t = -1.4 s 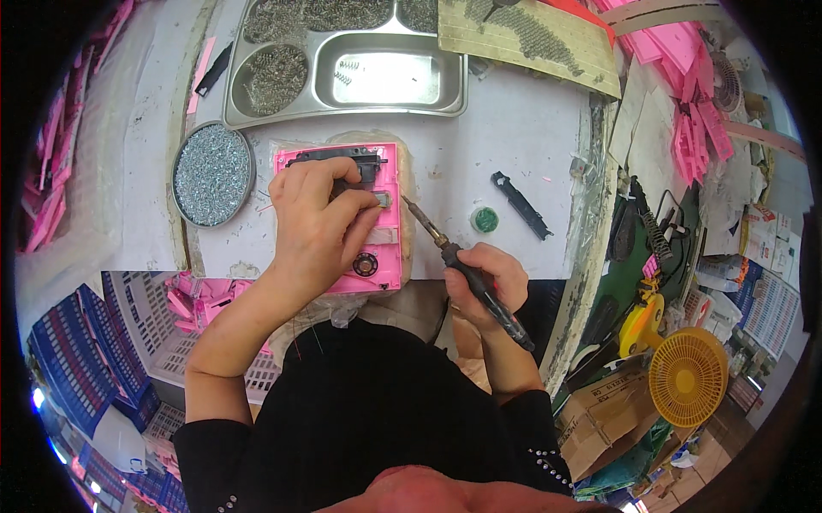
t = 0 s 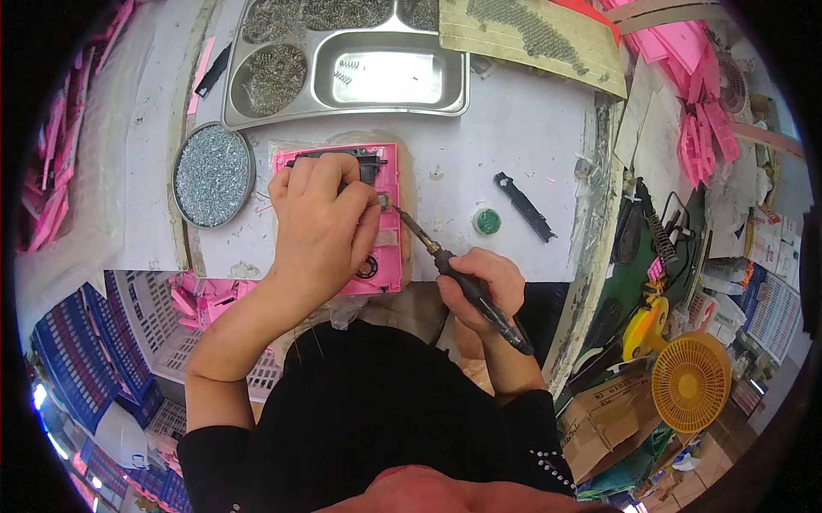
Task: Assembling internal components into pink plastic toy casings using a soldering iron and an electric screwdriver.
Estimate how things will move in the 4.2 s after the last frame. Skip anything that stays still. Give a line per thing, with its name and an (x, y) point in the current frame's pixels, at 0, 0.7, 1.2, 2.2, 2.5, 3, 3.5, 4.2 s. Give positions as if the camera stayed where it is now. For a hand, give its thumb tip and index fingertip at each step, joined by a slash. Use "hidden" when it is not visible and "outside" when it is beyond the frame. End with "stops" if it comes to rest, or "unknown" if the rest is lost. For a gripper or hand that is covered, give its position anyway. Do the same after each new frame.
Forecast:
black-handled soldering iron: (462, 280) (457, 280) (468, 278) (464, 273) (460, 271) (453, 272) (457, 271) (476, 256)
left hand: (370, 211)/(368, 201) (372, 212)/(368, 200) (370, 210)/(368, 200) (370, 208)/(366, 199) (372, 206)/(365, 200) (372, 207)/(367, 198) (373, 205)/(369, 196) (281, 207)/(274, 203)
right hand: (437, 276)/(454, 260) (430, 277)/(449, 259) (438, 276)/(459, 258) (435, 268)/(454, 250) (433, 268)/(451, 251) (433, 264)/(444, 253) (434, 265)/(446, 253) (451, 251)/(471, 237)

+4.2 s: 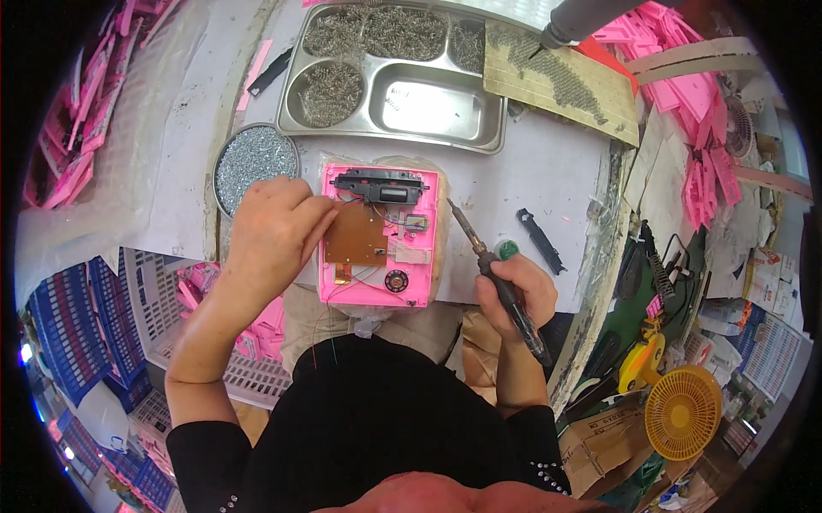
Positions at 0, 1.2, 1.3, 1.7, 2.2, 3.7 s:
black-handled soldering iron: (498, 280) (423, 201) (421, 202) (430, 200) (469, 248) (452, 280)
left hand: (323, 215)/(318, 210) (379, 213)/(372, 206) (380, 214)/(373, 207) (377, 215)/(374, 215) (372, 217)/(366, 216) (369, 215)/(366, 212)
right hand: (475, 273)/(496, 262) (392, 213)/(406, 170) (391, 211)/(405, 168) (395, 217)/(413, 176) (437, 253)/(460, 225) (433, 277)/(441, 262)

